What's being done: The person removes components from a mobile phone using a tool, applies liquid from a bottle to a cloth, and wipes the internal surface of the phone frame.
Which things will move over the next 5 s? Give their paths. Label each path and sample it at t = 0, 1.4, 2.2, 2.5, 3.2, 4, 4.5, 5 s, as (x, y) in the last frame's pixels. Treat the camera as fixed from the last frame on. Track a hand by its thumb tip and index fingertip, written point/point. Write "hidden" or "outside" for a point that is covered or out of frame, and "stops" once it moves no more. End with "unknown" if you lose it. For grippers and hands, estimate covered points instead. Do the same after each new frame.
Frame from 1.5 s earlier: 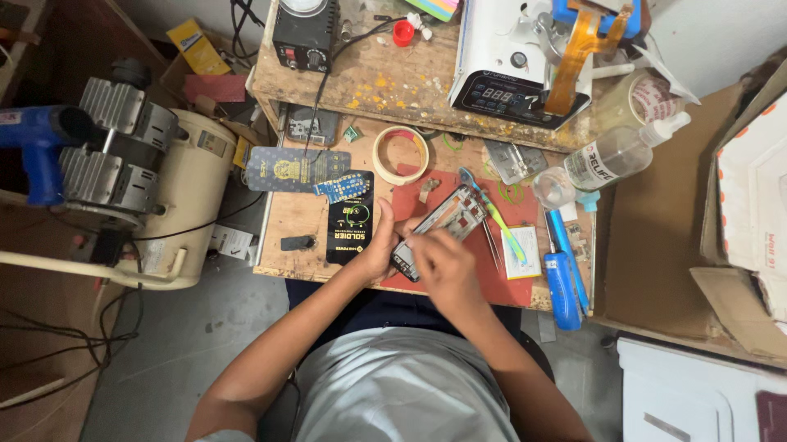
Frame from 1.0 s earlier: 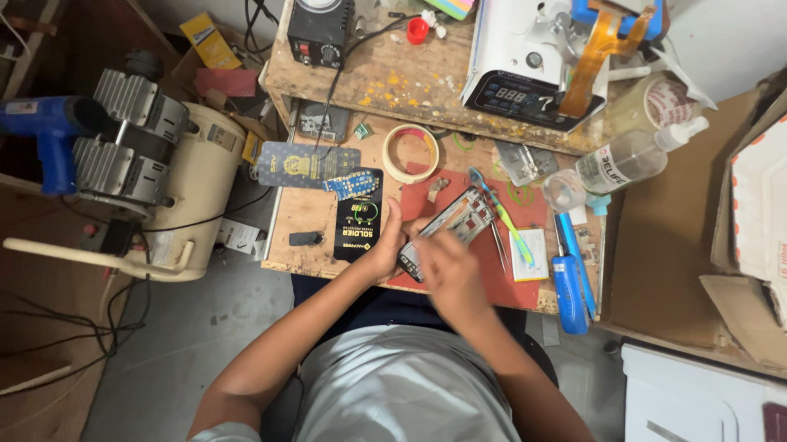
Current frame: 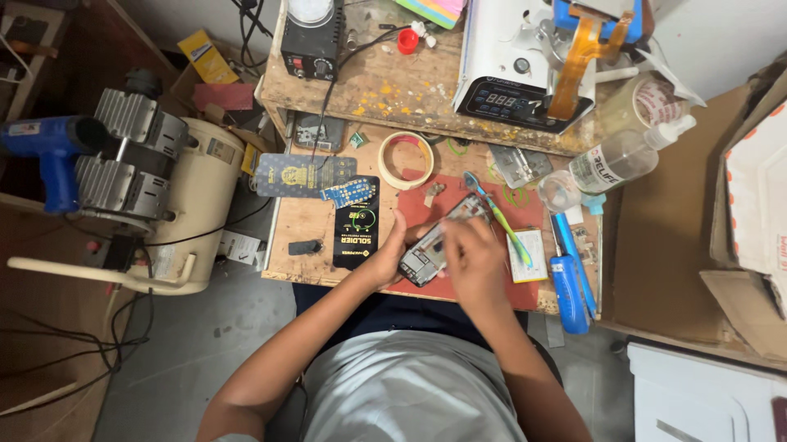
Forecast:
right hand: (446, 236)/(441, 223) (443, 241)/(439, 229) (463, 220)/(460, 210) (442, 242)/(434, 228) (451, 239)/(447, 228) (438, 243)/(437, 232) (426, 254)/(423, 243) (426, 255)/(421, 242)

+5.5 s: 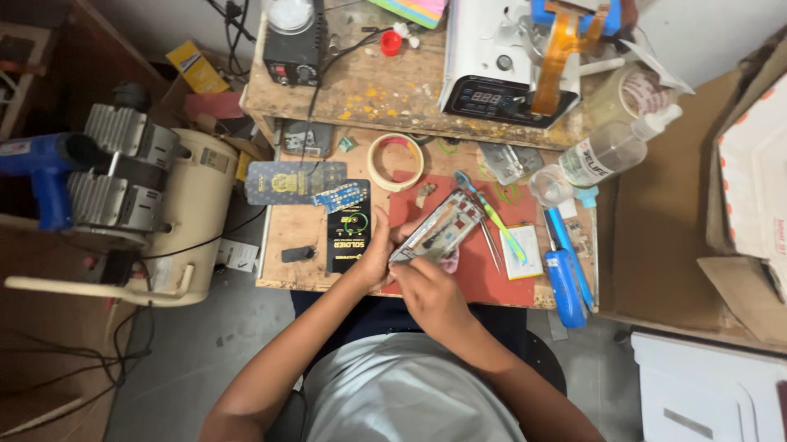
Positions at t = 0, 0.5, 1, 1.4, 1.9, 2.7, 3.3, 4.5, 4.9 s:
phone frame: (439, 230) (410, 208) (436, 216) (431, 253) (423, 245) stops
pink cloth: (450, 260) (440, 250) (442, 279) (444, 278) (436, 282) (424, 290) (424, 293) (456, 250) (454, 252)
left hand: (376, 209)/(437, 223) (394, 215)/(424, 200) (358, 209)/(437, 218) (405, 229)/(455, 224) (402, 242)/(440, 216) (405, 221)/(432, 226) (410, 221)/(429, 234) (406, 227)/(430, 237) (405, 227)/(430, 239)
right hand: (401, 276)/(395, 264) (446, 258)/(441, 254) (480, 237)/(482, 236) (481, 241)/(472, 240) (453, 231)/(454, 226) (425, 243)/(422, 234) (423, 242)/(420, 234) (403, 252)/(402, 247) (398, 256)/(394, 249)

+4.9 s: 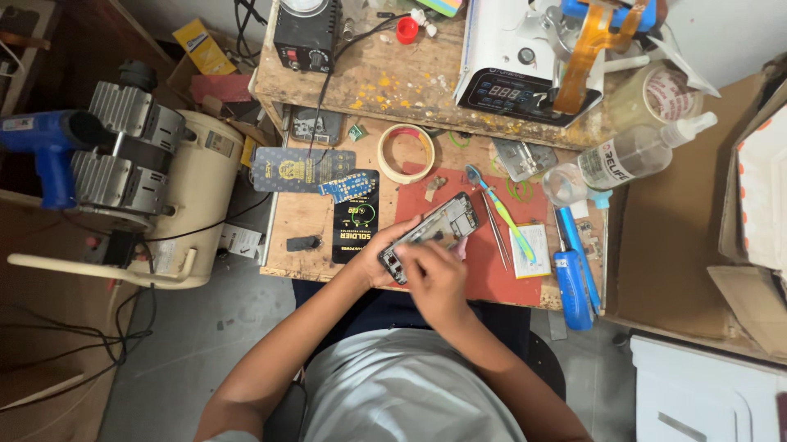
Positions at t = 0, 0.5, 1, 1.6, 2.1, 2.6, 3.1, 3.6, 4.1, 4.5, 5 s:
small metal scraper blade: hidden hidden hidden hidden (451, 206) (449, 218) (463, 210) (492, 200) (438, 240) (446, 236) (438, 240)
pink cloth: (461, 248) (462, 249) (461, 250) (462, 250) (438, 279) (438, 281) (442, 280) (448, 271) (431, 286) stops
left hand: (412, 221)/(437, 234) (412, 216)/(437, 228) (414, 218)/(445, 221) (416, 218)/(441, 233) (417, 220)/(449, 234) (416, 218)/(450, 229) (418, 219)/(453, 232) (404, 206)/(449, 210) (405, 214)/(437, 215) stops
right hand: (406, 252)/(402, 244) (402, 255)/(403, 252) (404, 258)/(409, 253) (407, 250)/(408, 246) (454, 209)/(458, 209) (455, 220)/(458, 215) (463, 214)/(467, 212) (498, 209)/(494, 204) (438, 249)/(444, 240) (444, 245)/(447, 239) (442, 249)/(446, 246)

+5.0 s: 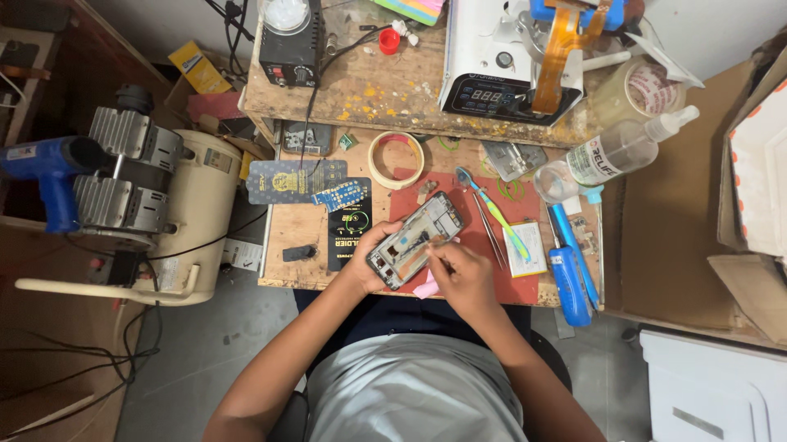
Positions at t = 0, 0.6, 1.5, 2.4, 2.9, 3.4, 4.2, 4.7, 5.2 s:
phone frame: (414, 241) (415, 239) (417, 235) (418, 236) (415, 238) (417, 237) (416, 238) (419, 235) (402, 224)
small metal scraper blade: (428, 243) (423, 245) (431, 230) (433, 233) (431, 236) (430, 233) (432, 234) (434, 229) (467, 228)
pink cloth: (427, 287) (425, 289) (432, 280) (433, 279) (433, 279) (432, 280) (432, 279) (432, 279) (436, 263)
left hand: (397, 224)/(426, 219) (399, 221)/(424, 217) (397, 218)/(424, 224) (401, 220)/(429, 226) (399, 222)/(427, 227) (399, 220)/(427, 226) (399, 220)/(428, 225) (401, 220)/(429, 226) (379, 213)/(420, 203)
right hand: (432, 251)/(436, 248) (427, 249)/(431, 250) (435, 238)/(432, 241) (439, 240)/(439, 242) (438, 246)/(436, 246) (438, 241)/(437, 245) (437, 244)/(439, 249) (438, 240)/(436, 242) (471, 237)/(471, 236)

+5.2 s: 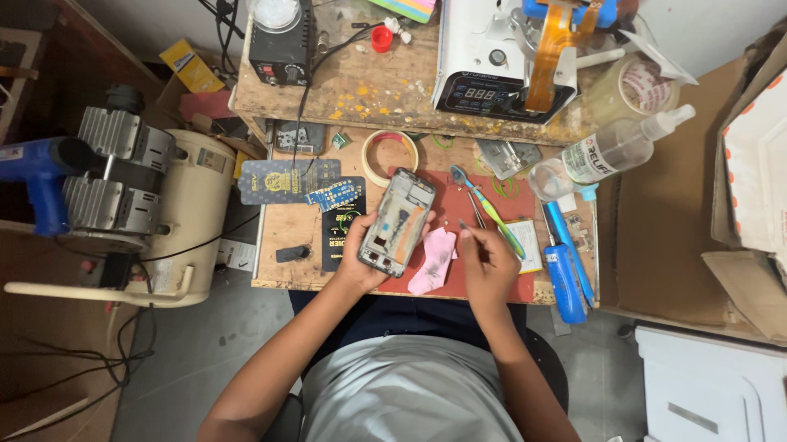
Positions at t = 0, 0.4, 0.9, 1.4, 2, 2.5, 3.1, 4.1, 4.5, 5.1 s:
small metal scraper blade: (462, 226) (446, 244) (448, 244) hidden hidden hidden hidden hidden hidden hidden
light blue squeeze bottle: (587, 192) (587, 192) (587, 192) (589, 191) (622, 199) (523, 211) (482, 202) (607, 216) (609, 204) (604, 200)
right hand: (466, 235)/(466, 234) (445, 246)/(451, 241) (449, 251)/(456, 244) (596, 200)/(620, 181) (643, 207)/(625, 205) (508, 222)/(516, 198) (466, 214)/(484, 192) (649, 206)/(616, 201) (637, 222)/(613, 200) (586, 212)/(597, 202)

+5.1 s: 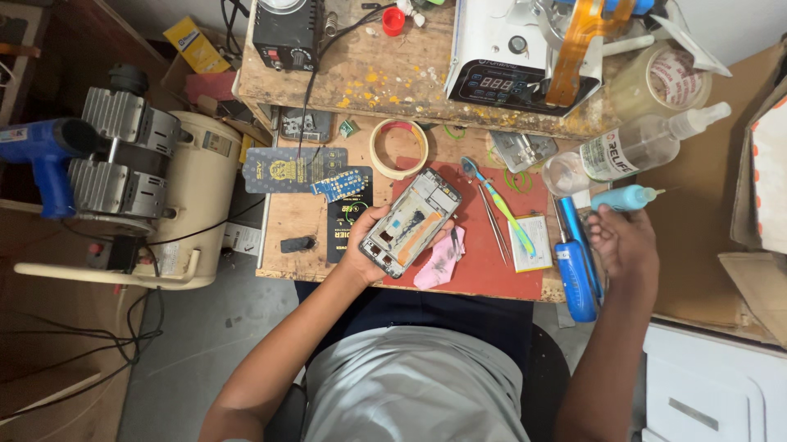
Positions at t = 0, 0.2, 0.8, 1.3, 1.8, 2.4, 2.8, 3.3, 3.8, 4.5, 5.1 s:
small metal scraper blade: hidden hidden (452, 251) (476, 227) (427, 226) (431, 223) (424, 233) (425, 231) (425, 232) (435, 225) (426, 236)
left hand: (388, 205)/(430, 191) (384, 202)/(428, 188) (375, 202)/(420, 188) (377, 202)/(423, 188) (382, 203)/(418, 202) (385, 203)/(421, 204) (384, 208)/(420, 204) (386, 208)/(421, 205) (387, 209)/(420, 210) (388, 207)/(423, 210) (382, 209)/(425, 205)
right hand: (601, 209)/(612, 198) (645, 230)/(672, 229) (453, 255)/(457, 249) (484, 233)/(484, 230) (425, 238)/(426, 230) (428, 240)/(428, 230) (426, 241)/(428, 234) (430, 236)/(431, 228) (427, 235)/(429, 228) (432, 235)/(434, 229) (426, 241)/(428, 236)

